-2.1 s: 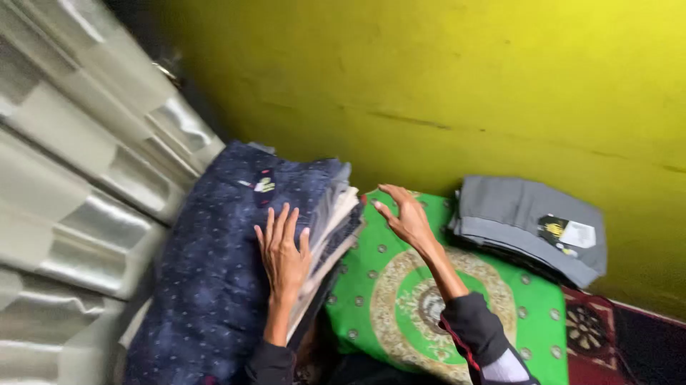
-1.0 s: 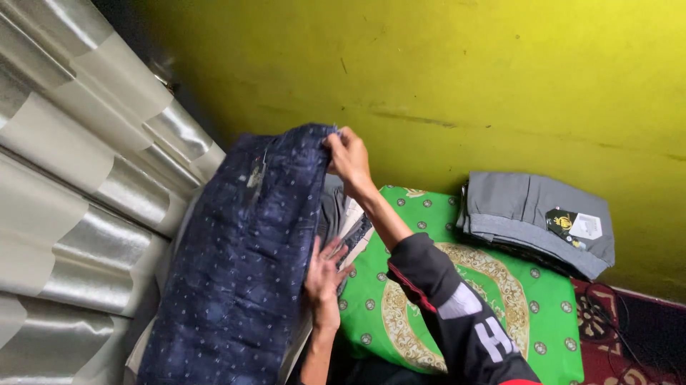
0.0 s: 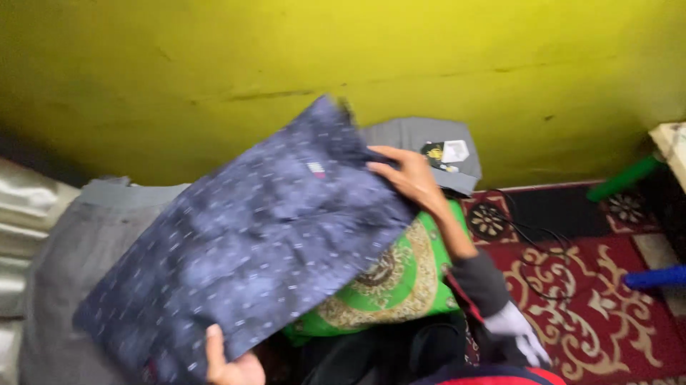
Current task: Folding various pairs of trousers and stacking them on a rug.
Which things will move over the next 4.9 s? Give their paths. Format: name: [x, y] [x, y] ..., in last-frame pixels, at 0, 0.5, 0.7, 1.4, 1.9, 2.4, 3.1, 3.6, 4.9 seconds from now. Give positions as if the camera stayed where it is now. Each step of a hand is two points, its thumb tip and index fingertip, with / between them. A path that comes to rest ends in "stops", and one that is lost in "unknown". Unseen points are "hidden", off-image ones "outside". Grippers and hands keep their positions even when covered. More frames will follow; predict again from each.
navy patterned shorts: [263, 235] [400, 259] [394, 258] [380, 265] [377, 269] [377, 271] [379, 261] stops
left hand: [214, 336]/[205, 318] [322, 300]/[310, 290] [306, 289]/[284, 271] [341, 286]/[342, 262] [340, 244]/[330, 226] [303, 235]/[299, 225] [376, 219]/[382, 213] [352, 241]/[360, 234] [373, 235]/[363, 215]
right hand: [372, 169]/[373, 151] [480, 267]/[485, 265] [472, 257]/[479, 257] [448, 249]/[453, 230] [386, 237]/[391, 218] [364, 270]/[366, 249] [404, 259]/[405, 231] [439, 264]/[463, 238] [402, 256]/[411, 238]

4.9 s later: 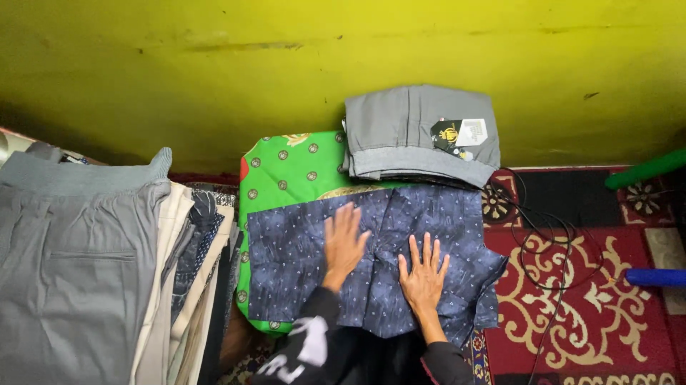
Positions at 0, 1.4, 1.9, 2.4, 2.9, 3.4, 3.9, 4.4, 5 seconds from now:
left hand: [369, 231]/[358, 209] [367, 291]/[368, 266] [338, 256]/[338, 238] [346, 233]/[332, 210] [331, 285]/[324, 259] [364, 313]/[362, 284] [355, 327]/[359, 321] [353, 330]/[352, 321] [349, 307]/[351, 298]
right hand: [400, 257]/[411, 237] [398, 258]/[411, 237] [398, 261]/[408, 240] [399, 260]/[409, 240] [401, 263]/[412, 242] [470, 329]/[481, 328] [327, 274]/[332, 237] [371, 333]/[352, 298] [443, 279]/[446, 277]

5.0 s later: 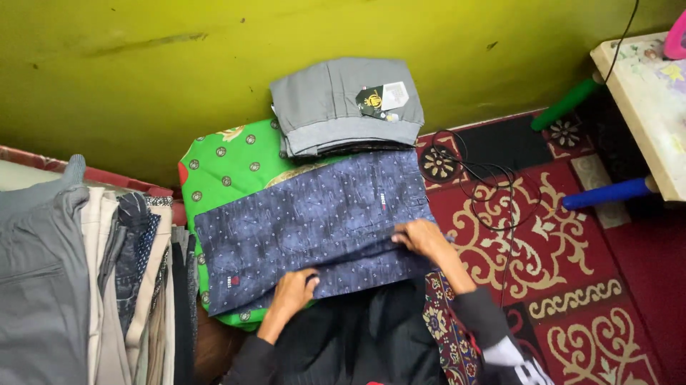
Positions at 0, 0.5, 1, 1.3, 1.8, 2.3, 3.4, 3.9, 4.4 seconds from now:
left hand: [313, 282]/[315, 273] [408, 275]/[416, 258] [320, 285]/[320, 259] [374, 256]/[382, 240] [388, 242]/[382, 228] [387, 236]/[381, 229] [390, 269]/[402, 261] [409, 240]/[416, 241] [419, 231]/[421, 242]
right hand: [397, 238]/[400, 235] [388, 223]/[395, 219] [387, 224]/[392, 217] [387, 221]/[390, 205] [393, 259]/[397, 241] [397, 262]/[396, 258] [412, 256]/[418, 252] [416, 256]/[418, 254] [385, 256]/[385, 257]

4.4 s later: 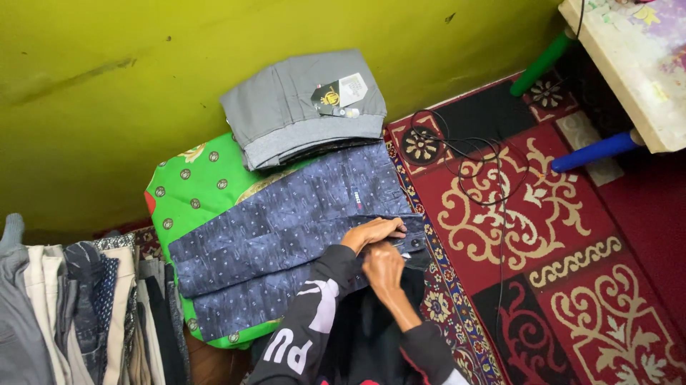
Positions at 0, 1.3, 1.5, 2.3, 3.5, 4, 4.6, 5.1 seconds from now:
navy patterned shorts: [300, 235] [296, 238] [298, 238] [298, 245] stops
left hand: [400, 227]/[406, 237] [349, 269]/[350, 259] [349, 270]/[351, 258] [288, 301]/[272, 282] [357, 287]/[354, 263] [286, 308]/[288, 304] [344, 261]/[330, 240] [292, 263]/[280, 240]
right hand: [372, 255]/[372, 257] [404, 246]/[408, 246] [406, 239]/[408, 238] [388, 251]/[381, 245] [365, 235]/[362, 217] [382, 284]/[378, 274] [336, 246]/[333, 223] [336, 244]/[334, 221]

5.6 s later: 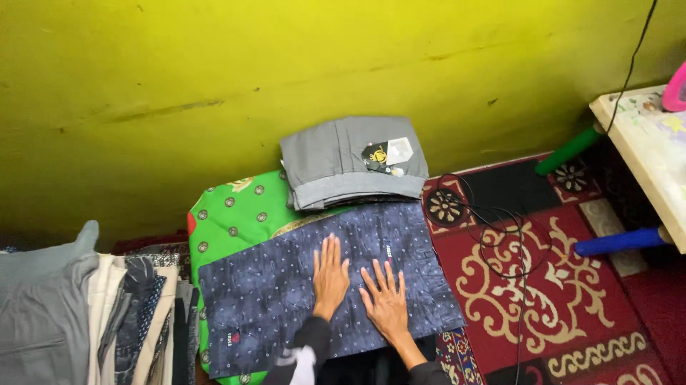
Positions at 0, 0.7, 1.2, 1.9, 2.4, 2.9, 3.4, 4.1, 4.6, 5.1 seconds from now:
left hand: [347, 261]/[335, 240] [338, 306]/[320, 281] [338, 298]/[322, 276] [346, 271]/[335, 249] [289, 275]/[267, 260] [309, 301]/[283, 282] [346, 280]/[334, 255] [320, 305]/[294, 283] [312, 270]/[297, 248] [287, 318]/[255, 303]
right hand: [361, 292]/[364, 269] [335, 278]/[344, 250] [351, 292]/[360, 267] [359, 295]/[364, 271] stops

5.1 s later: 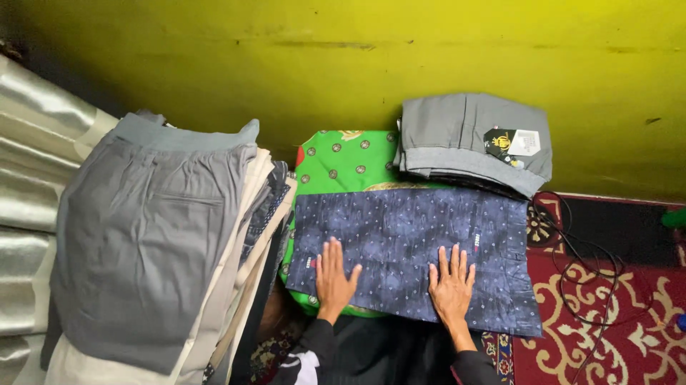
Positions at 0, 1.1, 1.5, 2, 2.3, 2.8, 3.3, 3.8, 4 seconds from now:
navy patterned shorts: [413, 257] [409, 255] [422, 256] [426, 257] [445, 257] stops
left hand: [358, 266]/[336, 243] [317, 263]/[292, 246] [337, 261]/[329, 249] [341, 260]/[336, 254] [370, 268]/[359, 255] [388, 260]/[382, 238] [410, 254]/[395, 229] [399, 230]/[383, 209] [403, 239]/[381, 217]
right hand: [432, 267]/[444, 248] [346, 279]/[359, 259] [362, 229]/[361, 216] [371, 270]/[364, 262] [397, 266]/[391, 249] [422, 267]/[431, 253] [432, 274]/[448, 256] [433, 265]/[451, 249] [431, 222]/[445, 205]

